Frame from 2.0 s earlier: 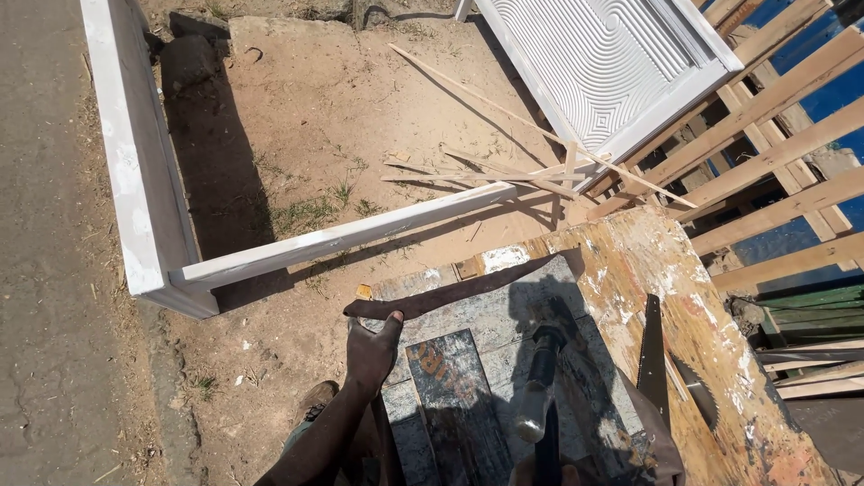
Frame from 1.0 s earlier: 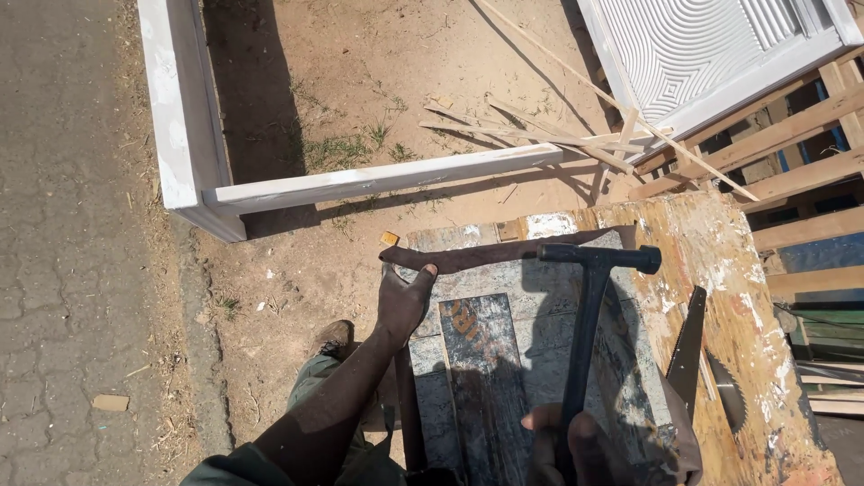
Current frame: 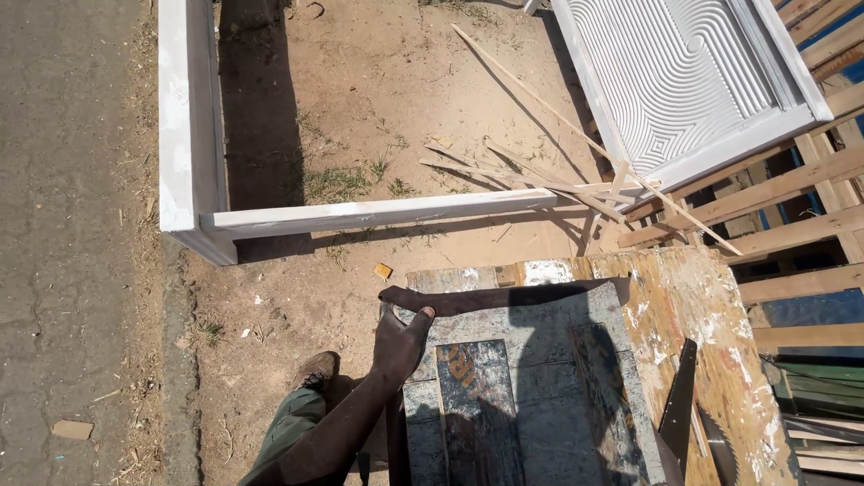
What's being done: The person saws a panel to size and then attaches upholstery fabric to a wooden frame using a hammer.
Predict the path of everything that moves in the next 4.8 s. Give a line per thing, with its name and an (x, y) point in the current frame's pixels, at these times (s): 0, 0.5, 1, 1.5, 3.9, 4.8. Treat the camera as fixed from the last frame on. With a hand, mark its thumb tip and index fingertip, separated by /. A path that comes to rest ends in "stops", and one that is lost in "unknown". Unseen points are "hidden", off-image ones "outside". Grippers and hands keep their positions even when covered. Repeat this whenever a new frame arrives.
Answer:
dark metal hammer: (517, 369) (490, 360) (484, 356) (502, 346) (646, 413) (512, 348)
brown upholstery fabric: (489, 298) (503, 304) (459, 306) (469, 303) (529, 301) (488, 304)
left hand: (429, 313)/(391, 297) (421, 313)/(389, 297) (416, 315)/(385, 299) (416, 316)/(394, 300) (470, 321)/(470, 299) (465, 337)/(461, 322)

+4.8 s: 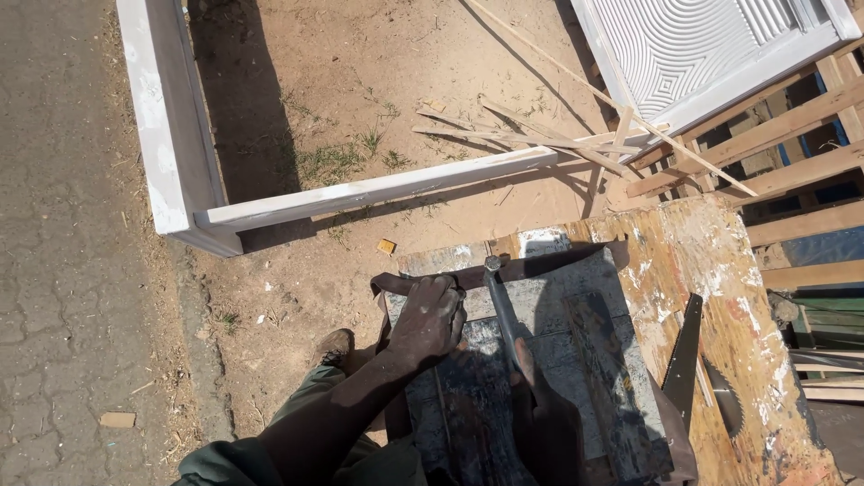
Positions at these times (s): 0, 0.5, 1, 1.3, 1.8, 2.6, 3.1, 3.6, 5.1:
dark metal hammer: (504, 321) (528, 335) (482, 326) (472, 315) (482, 328) (598, 335) (561, 335) (593, 318) (675, 318)
brown upholstery fabric: (479, 277) (502, 271) (520, 264) (512, 259) (513, 256) (614, 247) (593, 260) (623, 262) (630, 266)
left hand: (459, 311)/(454, 297) (463, 300)/(461, 296) (449, 275)/(434, 277) (451, 268)/(438, 272) (455, 265)/(438, 266) (640, 243)/(613, 242) (615, 274)/(594, 272) (640, 273)/(613, 255) (636, 264)/(629, 260)
right hand: (517, 377)/(521, 339) (515, 383)/(496, 402) (469, 367)/(440, 396) (450, 353)/(415, 378) (444, 359)/(428, 371) (654, 257)/(641, 276) (608, 260)/(607, 271) (634, 252)/(630, 269) (674, 332)/(630, 314)

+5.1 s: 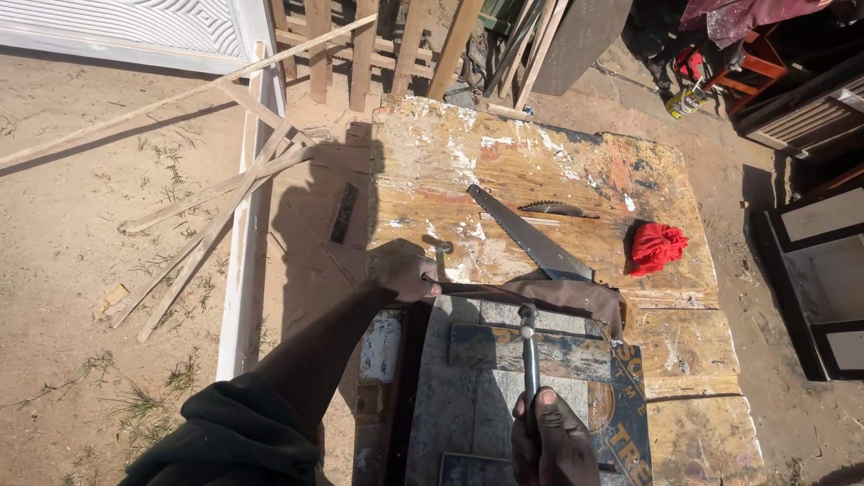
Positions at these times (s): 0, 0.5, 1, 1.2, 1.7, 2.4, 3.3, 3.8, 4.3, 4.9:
dark metal hammer: (531, 364) (535, 353) (541, 341) (480, 347) (461, 334) (476, 352) (505, 345) hidden hidden (474, 379)
brown upholstery fabric: (439, 292) (434, 293) (430, 296) (429, 301) (426, 304) (429, 301) (427, 290) (431, 290) (429, 297) (425, 304)
left hand: (440, 289)/(431, 287) (443, 289)/(429, 286) (444, 288)/(428, 286) (409, 289)/(433, 269) (440, 287)/(422, 281) (416, 284)/(425, 284) (403, 281)/(391, 273) (436, 340)/(421, 334) (435, 363)/(421, 345) (428, 359)/(408, 315)

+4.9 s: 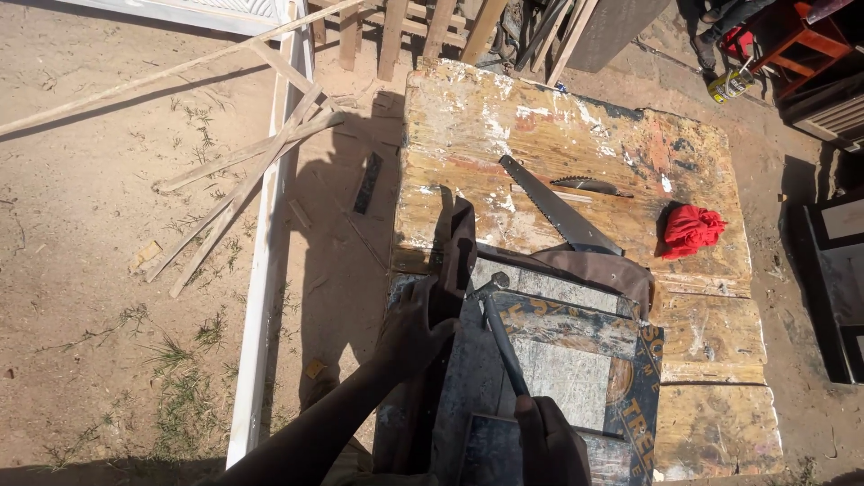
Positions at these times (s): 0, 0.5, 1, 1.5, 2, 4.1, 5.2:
dark metal hammer: (504, 343) (505, 344) (505, 345) (498, 339) (488, 340) (590, 372) (523, 346)
left hand: (458, 321)/(439, 278) (449, 297)/(450, 293) (453, 288)/(458, 285) (454, 292)/(461, 291) (449, 296)/(453, 289) (456, 349)/(444, 326) (455, 363)/(439, 324)
right hand: (527, 388)/(508, 419) (529, 399)/(509, 429) (524, 395)/(503, 427) (515, 392)/(506, 421) (502, 387)/(499, 412) (565, 455)/(542, 465) (529, 402)/(516, 442)

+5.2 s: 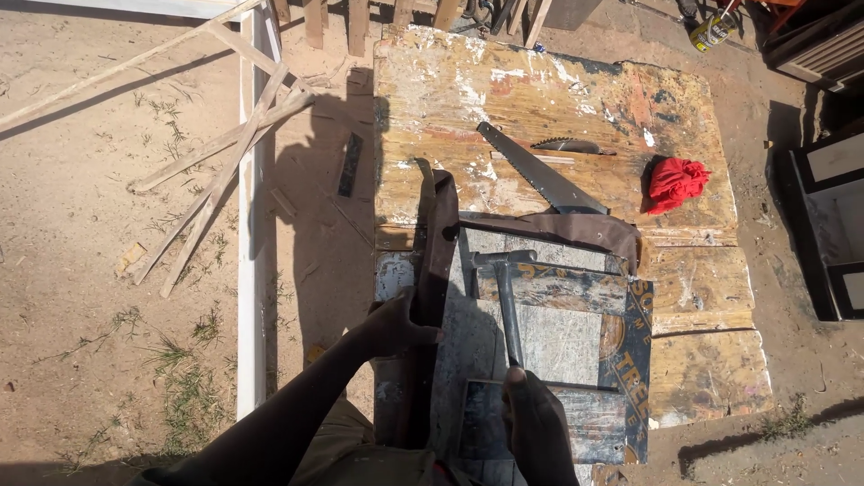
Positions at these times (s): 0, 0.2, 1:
dark metal hammer: (509, 315) (508, 351) (706, 363)
left hand: (443, 337)/(426, 300) (443, 338)/(427, 301) (442, 340)/(405, 293)
right hand: (518, 368)/(509, 408) (505, 397)/(502, 405) (687, 399)/(680, 435)

